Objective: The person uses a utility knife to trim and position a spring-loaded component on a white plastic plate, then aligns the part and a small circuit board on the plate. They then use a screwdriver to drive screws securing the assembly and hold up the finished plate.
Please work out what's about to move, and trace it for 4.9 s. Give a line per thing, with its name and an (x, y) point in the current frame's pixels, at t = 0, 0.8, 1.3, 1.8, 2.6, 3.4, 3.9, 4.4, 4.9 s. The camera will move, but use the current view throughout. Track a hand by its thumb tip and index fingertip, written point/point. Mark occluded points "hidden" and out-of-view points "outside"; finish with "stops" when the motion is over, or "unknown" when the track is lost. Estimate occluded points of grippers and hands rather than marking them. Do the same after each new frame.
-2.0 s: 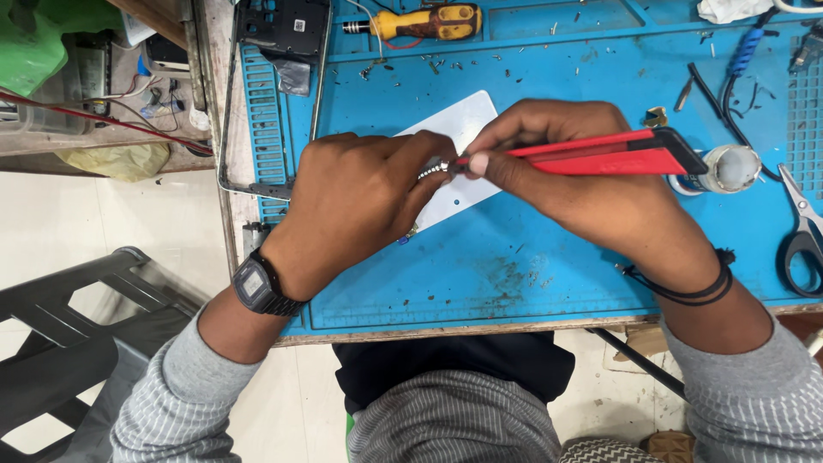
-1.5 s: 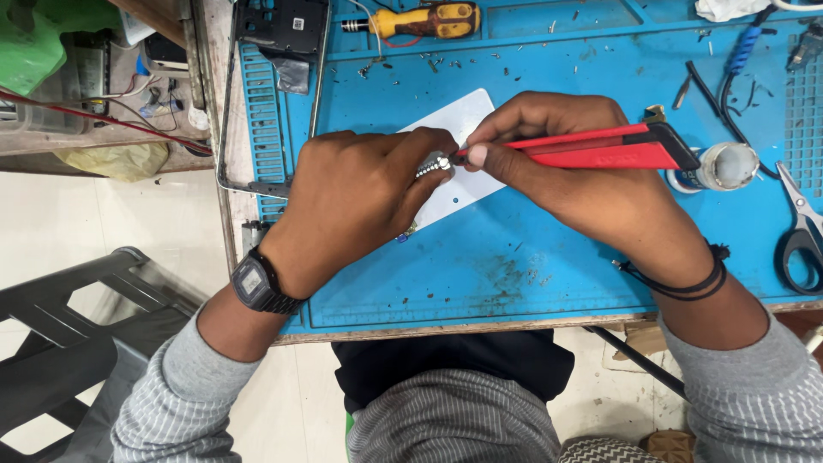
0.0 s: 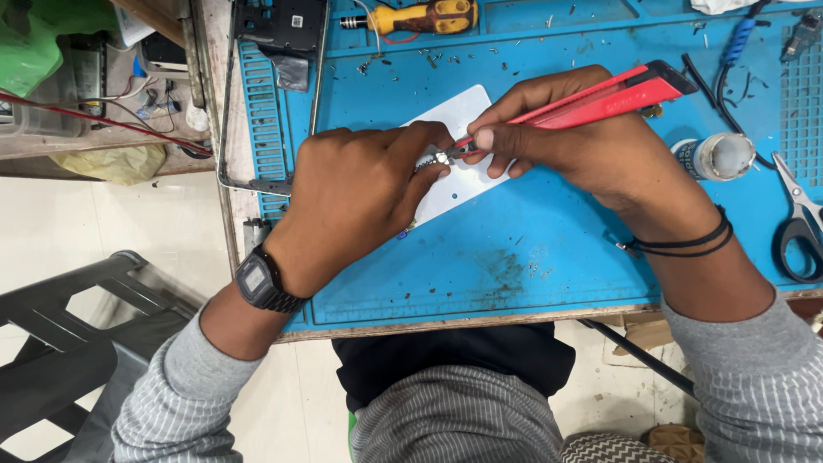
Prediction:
red utility knife: (575, 109) (571, 135) (572, 119) (568, 109) (568, 96) (570, 98) (571, 103) stops
right hand: (487, 136)/(474, 131) (472, 146)/(468, 141) (478, 140)/(466, 132) (479, 137)/(465, 126) (482, 125)/(481, 118) (489, 125)/(488, 125) (487, 131)/(487, 130) (484, 132)/(489, 132) (483, 125)/(485, 127)

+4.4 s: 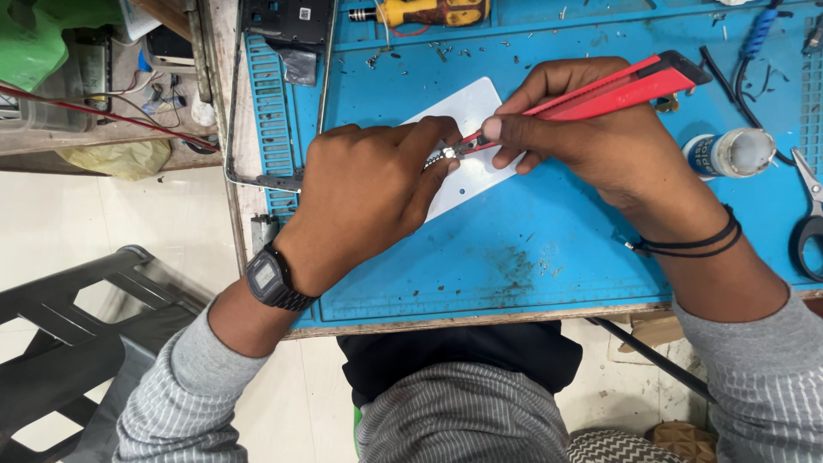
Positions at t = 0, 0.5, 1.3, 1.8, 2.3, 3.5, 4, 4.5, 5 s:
red utility knife: (584, 99) (581, 99) (579, 101) (580, 100) (579, 103) (573, 113) (584, 114) (595, 106) (600, 107)
right hand: (494, 127)/(499, 127) (493, 120)/(495, 122) (490, 129)/(494, 127) (486, 123)/(497, 125) (487, 129)/(493, 127) (479, 135)/(489, 129) (488, 129)/(502, 108) (496, 122)/(497, 120) (502, 136)/(536, 111)

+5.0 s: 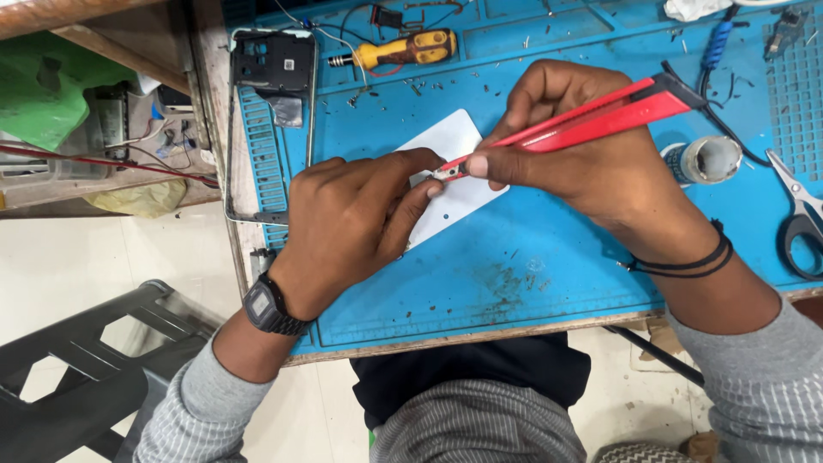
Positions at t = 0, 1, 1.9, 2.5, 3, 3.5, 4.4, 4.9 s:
red utility knife: (570, 126) (568, 146) (489, 164) (493, 156) (458, 139) (468, 124) (467, 170) (493, 190)
left hand: (438, 184)/(432, 162) (422, 182)/(426, 181) (383, 162)/(387, 166) (418, 186)/(416, 181) (399, 165)/(398, 149) (418, 174)/(388, 124) (406, 192)/(391, 175) (411, 199)/(395, 179)
right hand: (481, 158)/(510, 133) (473, 190)/(499, 149) (479, 169)/(475, 153) (455, 196)/(498, 162) (477, 147)/(464, 128) (484, 132)/(471, 106) (458, 195)/(449, 163) (459, 243)/(476, 189)

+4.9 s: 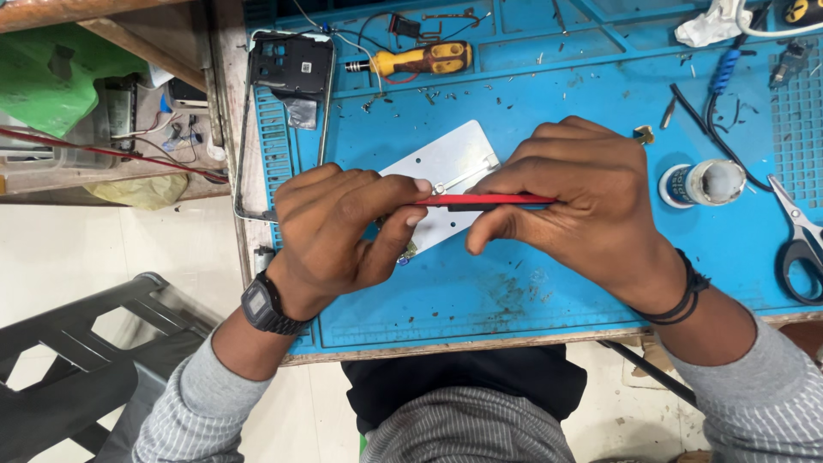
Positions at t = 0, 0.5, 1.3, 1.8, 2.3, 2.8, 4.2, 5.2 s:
red utility knife: (502, 201) (507, 210) (500, 212) (498, 139) (528, 129) (556, 162) (534, 169) (560, 172)
left hand: (420, 205)/(406, 185) (429, 223)/(427, 213) (426, 225)/(414, 213) (447, 170)/(411, 88) (499, 211)/(432, 76) (502, 239)/(475, 128) (491, 264)/(430, 130) (493, 287)/(473, 155)
right hand: (465, 251)/(485, 199) (452, 239)/(505, 200) (464, 224)/(498, 193) (490, 153)/(503, 140) (513, 148)/(532, 137) (510, 193)/(589, 177) (497, 198)/(576, 188) (499, 197)/(591, 183)

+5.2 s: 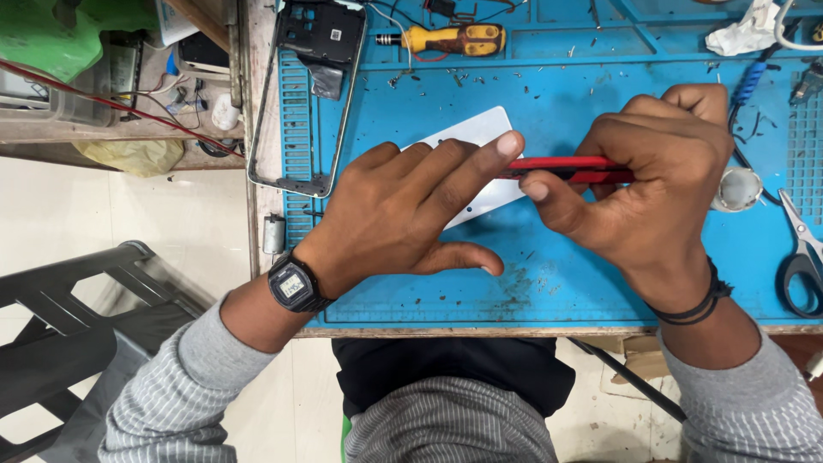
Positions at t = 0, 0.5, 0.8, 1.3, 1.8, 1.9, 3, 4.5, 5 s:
red utility knife: (579, 167) (572, 162) (548, 154) (502, 150) (528, 152) (529, 153) (559, 183) (547, 162) (561, 161)
left hand: (501, 276)/(500, 139) (501, 272)/(499, 119) (499, 263)/(482, 103) (480, 240)/(410, 72) (486, 254)/(433, 84) (491, 259)/(435, 90) (485, 297)/(494, 155) (477, 235)/(447, 139) (482, 265)/(477, 158)
right hand: (517, 187)/(607, 182) (533, 168)/(588, 174) (560, 174)/(563, 177) (516, 179)/(495, 164) (522, 171)/(519, 162) (520, 174)/(520, 168) (515, 214)/(599, 203) (515, 178)/(596, 194) (490, 193)/(577, 175)

